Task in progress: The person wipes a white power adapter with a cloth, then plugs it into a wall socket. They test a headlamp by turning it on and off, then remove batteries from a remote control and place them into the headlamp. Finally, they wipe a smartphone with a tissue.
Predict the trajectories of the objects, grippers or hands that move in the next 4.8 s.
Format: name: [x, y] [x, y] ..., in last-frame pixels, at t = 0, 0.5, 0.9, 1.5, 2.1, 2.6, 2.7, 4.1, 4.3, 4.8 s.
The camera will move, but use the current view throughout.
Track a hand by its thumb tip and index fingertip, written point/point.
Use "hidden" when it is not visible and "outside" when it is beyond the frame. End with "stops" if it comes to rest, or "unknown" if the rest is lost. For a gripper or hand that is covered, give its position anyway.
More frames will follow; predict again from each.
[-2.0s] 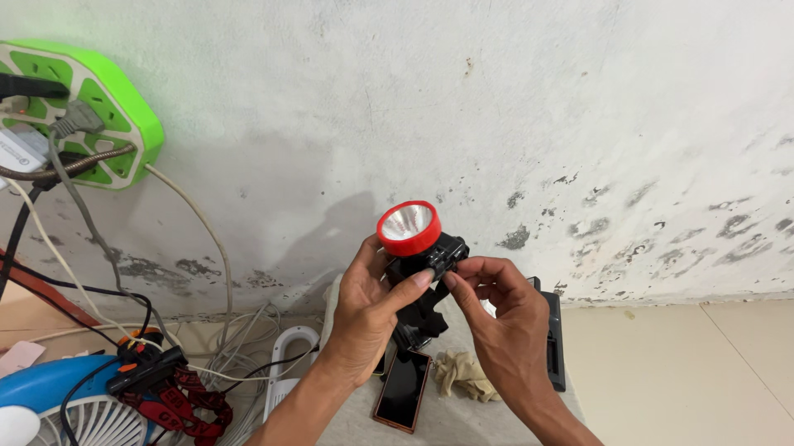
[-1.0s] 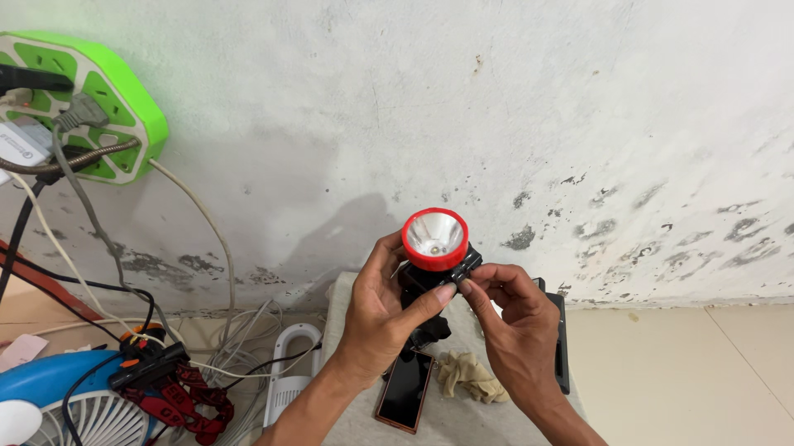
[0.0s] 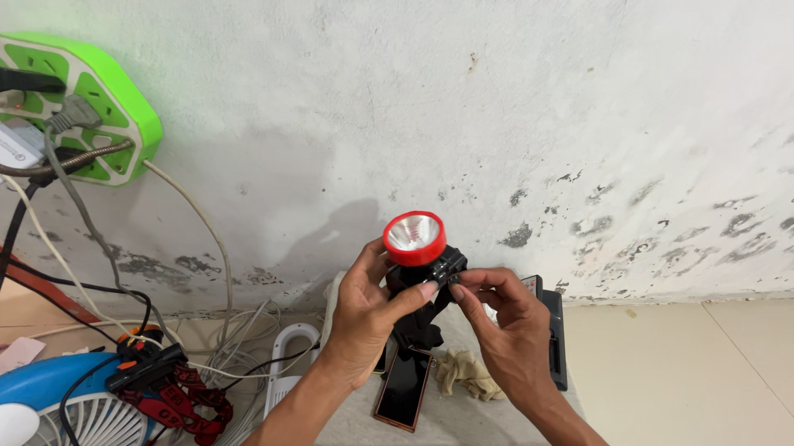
black headlamp with red rim: [421, 256] [420, 260] [424, 262] [419, 265] [422, 269] [422, 277] [421, 278] [428, 298] stops
left hand: [429, 290]/[411, 237] [428, 292]/[408, 240] [432, 295]/[410, 240] [433, 286]/[407, 248] [440, 292]/[408, 256] [447, 298]/[398, 263] [446, 298]/[399, 264] [451, 318]/[405, 281] [452, 319]/[407, 282] [454, 323]/[409, 283]
right hand: [458, 294]/[460, 279] [451, 297]/[462, 278] [457, 296]/[468, 278] [460, 292]/[461, 276] [457, 290]/[467, 275] [457, 285]/[477, 267] [456, 285]/[475, 268] [455, 307]/[477, 282] [455, 308]/[478, 281] [457, 309]/[484, 284]

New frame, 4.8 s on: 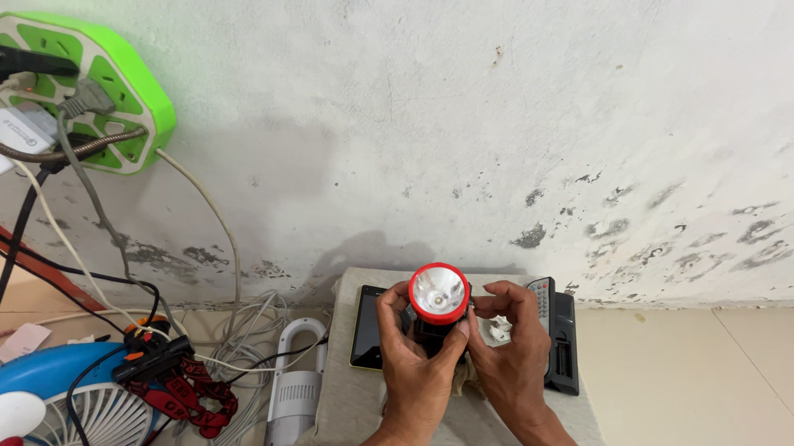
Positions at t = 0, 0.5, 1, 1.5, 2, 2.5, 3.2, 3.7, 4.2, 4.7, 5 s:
black headlamp with red rim: [439, 304] [437, 301] [437, 300] [436, 301] [435, 304] [435, 301] [429, 297] [427, 291] [444, 288] [482, 274] [480, 279]
left hand: [463, 327]/[417, 285] [462, 324]/[414, 284] [462, 322]/[416, 285] [461, 323]/[416, 286] [460, 326]/[416, 287] [458, 324]/[416, 285] [444, 316]/[413, 284] [442, 316]/[409, 266] [451, 320]/[426, 264] [486, 295]/[467, 262] [482, 294]/[458, 265]
right hand: [465, 313]/[493, 288] [458, 314]/[492, 285] [461, 314]/[489, 290] [463, 314]/[490, 292] [459, 318]/[487, 299] [457, 319]/[484, 296] [457, 314]/[477, 294] [481, 314]/[498, 291] [476, 319]/[495, 282] [528, 314]/[527, 294] [509, 334]/[506, 311]

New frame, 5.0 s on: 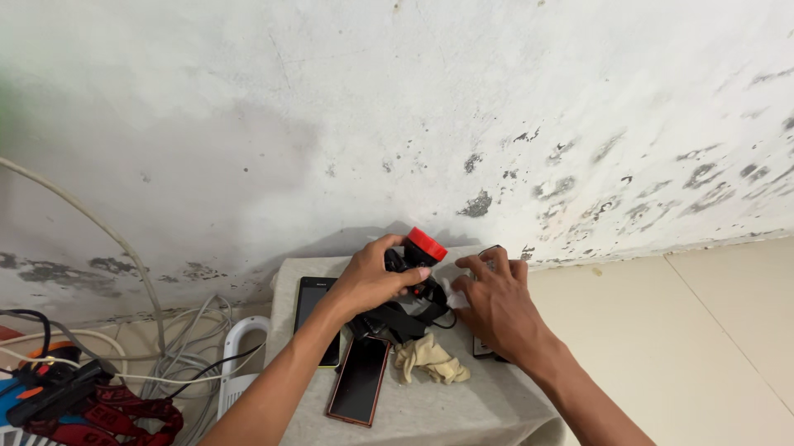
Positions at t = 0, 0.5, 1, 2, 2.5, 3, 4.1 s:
black headlamp with red rim: [418, 258] [429, 272] [432, 266] [428, 279] [441, 287] stops
crumpled white tissue: [458, 297] [495, 227] [489, 256] [450, 246] [477, 242] [510, 293] hidden
silver-faced DVD remote: [485, 310] [485, 310] [485, 310] [485, 310] [485, 310] [490, 303] [487, 257]
left hand: [427, 273]/[404, 244] [437, 263]/[419, 270] [402, 281]/[387, 228] [394, 265]/[386, 250] [390, 259]/[410, 238] [388, 292]/[387, 289] [472, 270]/[475, 270]
right hand: [459, 311]/[455, 287] [509, 246]/[503, 226] [465, 266]/[475, 250] [434, 250]/[462, 268] [468, 248]/[484, 260] [484, 305]/[530, 320] [481, 287]/[511, 290]

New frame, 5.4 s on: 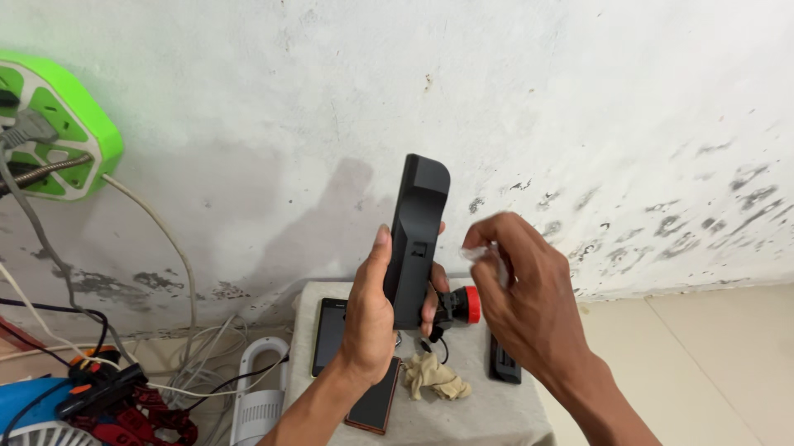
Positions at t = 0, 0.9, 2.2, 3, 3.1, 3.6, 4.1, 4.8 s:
crumpled white tissue: [479, 254] hidden [475, 337] stops
black battery cover: [413, 282] [426, 301] [465, 364] [461, 358] stops
black and yellow battery: hidden hidden [430, 277] [438, 277] [437, 277] [433, 274] [442, 292] [493, 282]
left hand: [380, 235]/[445, 234] [395, 243]/[439, 275] [433, 266]/[440, 253] [428, 289]/[430, 223] [428, 288]/[431, 224] [421, 285]/[427, 230] [424, 289]/[434, 239] [399, 258]/[424, 227]
right hand: [486, 254]/[478, 248] [438, 292]/[453, 284] [458, 345]/[464, 334] [478, 279]/[477, 271] [463, 283]/[461, 273] [446, 298]/[442, 263] [456, 301]/[454, 283] [506, 259]/[489, 252]

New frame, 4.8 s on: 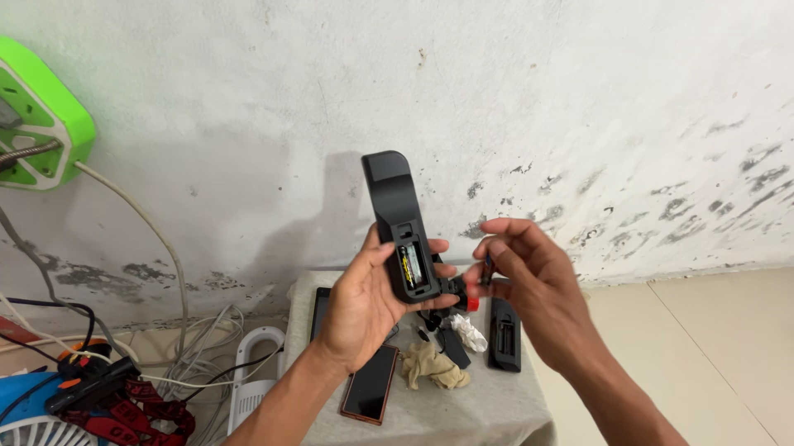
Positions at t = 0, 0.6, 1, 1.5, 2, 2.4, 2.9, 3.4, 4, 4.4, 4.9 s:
silver-faced DVD remote: [401, 227] [408, 230] [422, 235] [410, 235] [409, 237] [416, 240] [413, 242] [421, 249] [414, 242] [427, 242] [408, 244]
black remote control: [504, 326] [504, 326] [504, 326] [504, 322] [549, 298] [539, 292] [515, 302] [491, 326] [490, 337] [487, 356] [487, 356]
black and yellow battery: [488, 269] [520, 272] [508, 275] hidden hidden hidden hidden hidden hidden hidden hidden
black and yellow battery: [407, 266] [415, 270] [433, 277] [419, 273] [417, 274] [423, 279] [418, 278] [425, 287] [429, 286] [444, 273] [462, 258]
left hand: [386, 246]/[414, 212] [383, 233]/[434, 232] [398, 240]/[448, 241] [393, 238]/[426, 240] [395, 237]/[426, 239] [392, 239]/[437, 246] [389, 240]/[435, 250] [397, 246]/[445, 255] [394, 248]/[445, 252] [407, 258]/[436, 244] [388, 247]/[431, 248]
right hand: [500, 244]/[483, 237] [473, 248]/[475, 263] [462, 278]/[463, 282] [480, 321]/[530, 318] [560, 285]/[516, 291] [546, 274]/[503, 276] [525, 292]/[503, 300] [492, 314]/[500, 321] [442, 284]/[444, 270] [434, 282]/[437, 278] [476, 244]/[475, 260]

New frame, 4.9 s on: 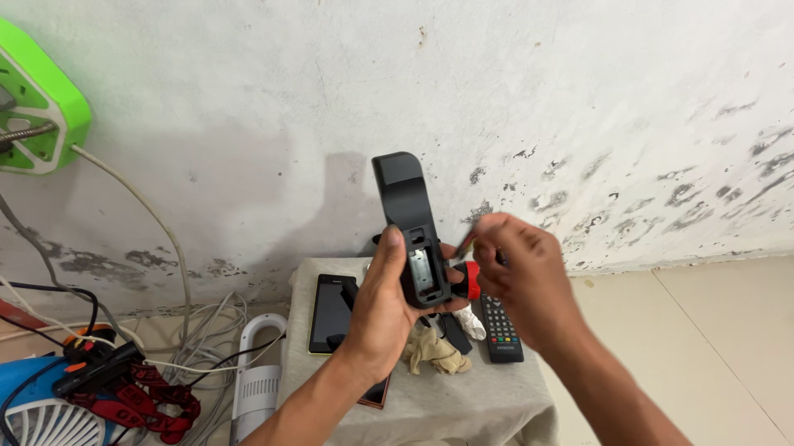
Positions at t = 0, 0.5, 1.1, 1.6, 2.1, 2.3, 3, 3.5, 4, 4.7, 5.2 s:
silver-faced DVD remote: [411, 229] [398, 231] [394, 228] [394, 224] [400, 224] [402, 227] [394, 223] [372, 224] [378, 228] [442, 281] [446, 290]
black and yellow battery: hidden [502, 260] hidden hidden hidden hidden hidden hidden hidden hidden [529, 318]
black and yellow battery: [465, 244] [496, 247] hidden hidden hidden hidden hidden hidden hidden hidden hidden
left hand: [390, 232]/[434, 234] [369, 228]/[422, 236] [372, 232]/[417, 235] [412, 243]/[401, 226] [416, 242]/[428, 247] [414, 243]/[426, 248] [396, 242]/[412, 227] [373, 229]/[397, 208] [393, 247]/[393, 199] [451, 321]/[452, 267] [432, 278]/[466, 279]
right hand: [480, 229]/[478, 246] [498, 239]/[493, 240] [476, 243]/[451, 255] [408, 291]/[421, 259] [463, 241]/[452, 271] [480, 229]/[484, 273] [435, 276]/[440, 251] [484, 233]/[462, 243] [465, 289]/[449, 297] [498, 282]/[507, 310] [521, 282]/[492, 277]

